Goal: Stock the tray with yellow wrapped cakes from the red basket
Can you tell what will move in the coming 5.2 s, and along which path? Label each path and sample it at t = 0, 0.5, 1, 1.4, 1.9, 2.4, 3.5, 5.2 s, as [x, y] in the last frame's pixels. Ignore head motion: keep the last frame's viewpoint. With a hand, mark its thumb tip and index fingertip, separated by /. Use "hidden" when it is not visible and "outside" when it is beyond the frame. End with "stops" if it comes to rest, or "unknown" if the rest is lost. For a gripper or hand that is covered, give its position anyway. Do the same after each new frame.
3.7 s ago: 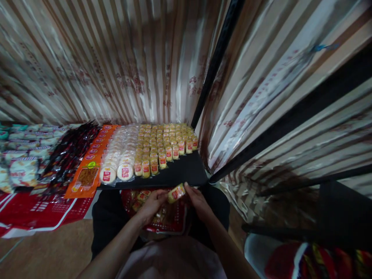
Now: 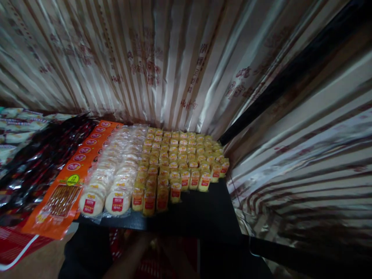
yellow wrapped cake with red label: hidden hidden hidden [170, 259] [194, 232] [189, 194] [185, 191] [184, 192]

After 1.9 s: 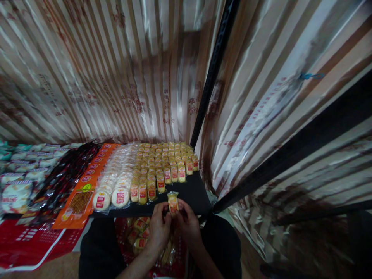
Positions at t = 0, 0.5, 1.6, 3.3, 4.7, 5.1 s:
yellow wrapped cake with red label: [173, 204] [171, 182] [168, 182] stops
yellow wrapped cake with red label: hidden hidden hidden hidden [166, 229] [178, 199]
left hand: [168, 213]/[170, 206] [171, 202]/[172, 190] [168, 198]/[170, 187] unknown
right hand: [177, 210]/[176, 200] [174, 186]/[174, 180] [172, 184]/[172, 182] unknown

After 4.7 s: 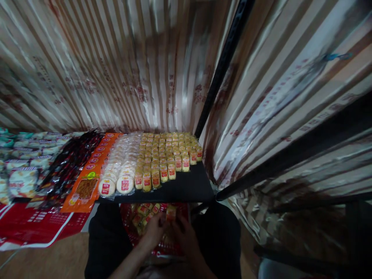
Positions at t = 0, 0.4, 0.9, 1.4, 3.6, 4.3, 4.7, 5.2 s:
yellow wrapped cake with red label: [170, 215] [183, 188] [181, 171] stops
yellow wrapped cake with red label: hidden hidden hidden hidden hidden [155, 218] [166, 222] [188, 195]
left hand: [167, 223]/[169, 223] [178, 201]/[179, 189] [184, 190]/[183, 177] [181, 189]/[182, 177] unknown
right hand: [173, 221]/[172, 214] [186, 191]/[185, 185] [185, 174]/[184, 169] [184, 174]/[184, 171] unknown

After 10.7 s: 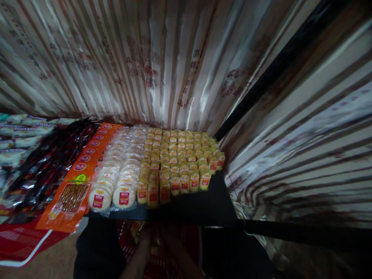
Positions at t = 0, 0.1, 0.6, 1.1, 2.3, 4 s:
yellow wrapped cake with red label: hidden hidden [166, 245] [203, 233] [213, 205] [218, 175]

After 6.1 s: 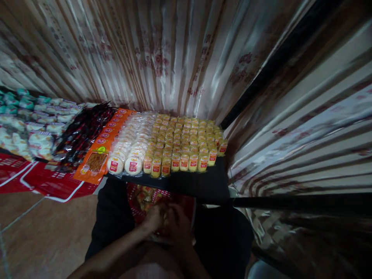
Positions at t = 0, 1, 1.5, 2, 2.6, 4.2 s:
yellow wrapped cake with red label: hidden hidden hidden [158, 209] [172, 208] [218, 165]

